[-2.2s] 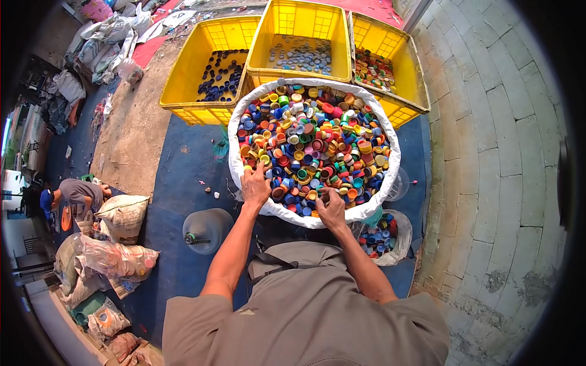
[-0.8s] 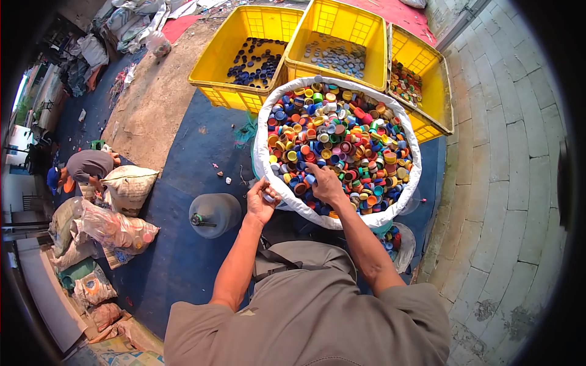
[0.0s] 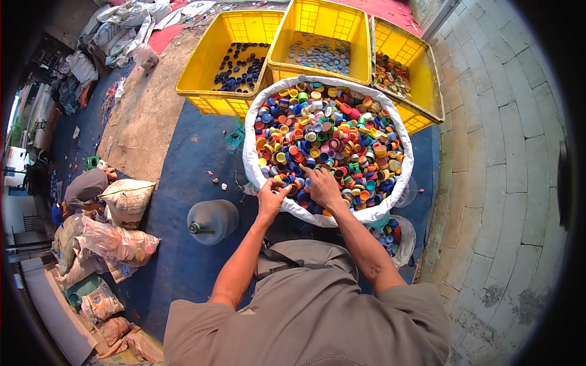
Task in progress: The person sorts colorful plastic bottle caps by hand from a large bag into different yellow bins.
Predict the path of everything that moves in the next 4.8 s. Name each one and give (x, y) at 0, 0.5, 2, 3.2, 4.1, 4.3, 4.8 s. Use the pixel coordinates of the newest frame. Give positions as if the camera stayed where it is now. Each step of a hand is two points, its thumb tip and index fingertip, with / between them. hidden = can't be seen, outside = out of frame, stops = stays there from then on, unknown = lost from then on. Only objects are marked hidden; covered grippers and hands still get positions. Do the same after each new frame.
light blue bottle caps: hidden hidden (290, 191) (316, 177) hidden hidden hidden
light blue bottle caps: hidden (342, 202) (329, 183) (345, 192) hidden hidden hidden
left hand: (290, 187)/(284, 186) (307, 185)/(301, 174) (284, 181)/(295, 177) (313, 163)/(321, 167) (280, 170)/(284, 176) (292, 171)/(285, 163) (297, 156)/(296, 141)
right hand: (308, 187)/(307, 168) (348, 201)/(344, 192) (330, 188)/(336, 177) (352, 193)/(345, 183) (360, 199)/(358, 193) (353, 189)/(351, 188) (343, 203)/(343, 200)

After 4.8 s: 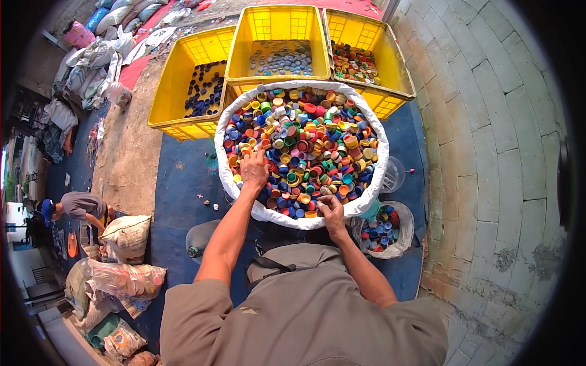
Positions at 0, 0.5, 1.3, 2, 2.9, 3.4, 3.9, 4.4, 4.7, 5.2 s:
red bottle caps: hidden hidden hidden hidden hidden hidden hidden hidden (265, 179) (243, 205)
left hand: (268, 166)/(264, 151) (259, 167)/(258, 168) (272, 184)/(270, 173) (267, 182)/(266, 178) (243, 191)/(230, 187) (252, 205)/(241, 199) (271, 190)/(263, 174) (267, 193)/(265, 176) (269, 193)/(263, 174) (242, 199)/(239, 192)
right hand: (319, 202)/(319, 199) (315, 201)/(314, 197) (309, 204)/(310, 200) (310, 206)/(312, 202) (271, 181)/(271, 170) (266, 180)/(263, 168) (288, 185)/(288, 175) (298, 202)/(297, 193) (295, 202)/(294, 193) (278, 186)/(277, 173)

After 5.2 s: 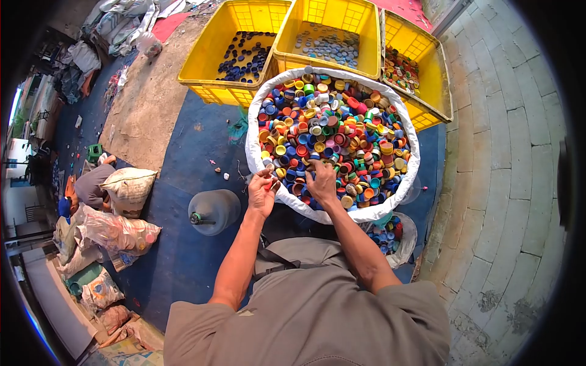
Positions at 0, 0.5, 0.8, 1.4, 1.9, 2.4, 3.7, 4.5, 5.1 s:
red bottle caps: (269, 186) (262, 198) hidden hidden hidden (288, 196) (355, 194) hidden hidden
red and orange bottle caps: hidden hidden (314, 159) (358, 203) hidden hidden (375, 207) hidden hidden
left hand: (269, 179)/(268, 171) (259, 187)/(260, 185) (287, 185)/(282, 182) (315, 188)/(310, 178) (316, 186)/(308, 175) (287, 179)/(297, 180) (357, 177)/(366, 185) (326, 133)/(334, 138) (295, 177)/(299, 182)
right hand: (308, 173)/(311, 161) (296, 165)/(297, 149) (315, 159)/(319, 150) (360, 197)/(358, 190) (344, 196)/(344, 193) (328, 187)/(336, 176) (385, 208)/(379, 201) (407, 186)/(411, 178) (347, 188)/(353, 186)

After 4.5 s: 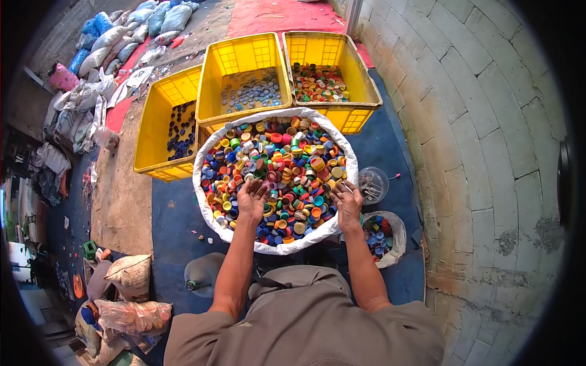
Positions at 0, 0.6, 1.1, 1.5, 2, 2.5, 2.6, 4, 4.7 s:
dark blue bottle caps: hidden hidden hidden hidden (293, 218) (291, 226) (287, 224) (283, 217) (277, 224)
left hand: (247, 179)/(257, 180) (240, 224)/(245, 227) (234, 234)/(237, 235) (241, 233)/(237, 231) (258, 223)/(249, 204) (255, 216)/(246, 207) (246, 219)/(245, 213) (250, 201)/(236, 191) (228, 194)/(229, 195)
right hand: (341, 191)/(345, 181) (288, 217)/(294, 213) (265, 200)/(266, 182) (266, 198)/(265, 183) (296, 211)/(293, 204) (289, 215)/(289, 217) (283, 211)/(284, 213) (279, 215)/(284, 209) (278, 218)/(275, 213)

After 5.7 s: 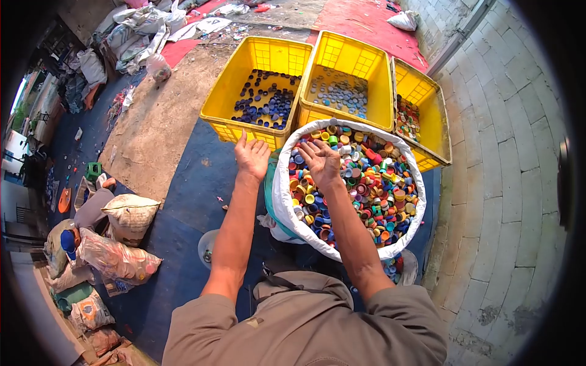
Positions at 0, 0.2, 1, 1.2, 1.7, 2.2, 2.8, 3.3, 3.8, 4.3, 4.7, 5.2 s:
dark blue bottle caps: hidden hidden hidden hidden (312, 216) (294, 239) hidden hidden (316, 207) (301, 232) (286, 239) (303, 230)
left hand: (243, 131)/(257, 140) (284, 184)/(280, 181) (321, 224)/(323, 205) (321, 223)/(322, 206) (305, 213)/(310, 208) (288, 227)/(294, 228) (319, 221)/(311, 211) (320, 213)/(315, 201) (318, 210)/(318, 203) (297, 229)/(301, 225) (279, 232)/(286, 231) (297, 221)/(306, 221)
right hand: (317, 153)/(315, 139) (352, 199)/(351, 186) (367, 237)/(367, 227) (366, 239)/(366, 229) (344, 236)/(346, 226) (320, 229)/(323, 215) (335, 227)/(339, 215) (371, 233)/(365, 236) (366, 229)/(361, 233) (325, 209)/(332, 197) (319, 205)/(325, 190) (335, 205)/(337, 198)

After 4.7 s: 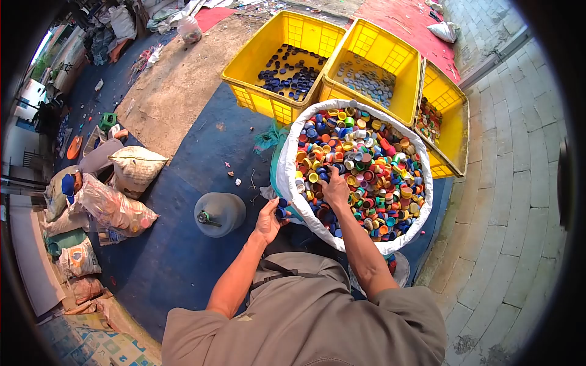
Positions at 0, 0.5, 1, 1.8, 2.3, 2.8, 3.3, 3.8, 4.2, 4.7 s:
dark blue bottle caps: (281, 208) (301, 202) (309, 193) hidden hidden hidden hidden hidden hidden hidden
yellow bottle cap: hidden hidden hidden hidden hidden hidden (357, 179) (317, 215) (334, 209) (351, 202)
left hand: (275, 198)/(283, 200) (296, 191)/(305, 193) (300, 179)/(310, 181) (303, 176)/(306, 181) (344, 196)/(343, 187) (354, 188)/(355, 174) (359, 183)/(358, 177) (323, 195)/(324, 203) (341, 210)/(336, 205) (349, 211)/(351, 202)
right hand: (322, 182)/(332, 168) (338, 184)/(342, 179) (346, 214)/(339, 202) (347, 214)/(345, 205) (371, 232)/(371, 226) (370, 242)/(372, 236) (370, 239)/(373, 232) (350, 228)/(363, 214) (354, 224)/(363, 213) (385, 235)/(382, 229)

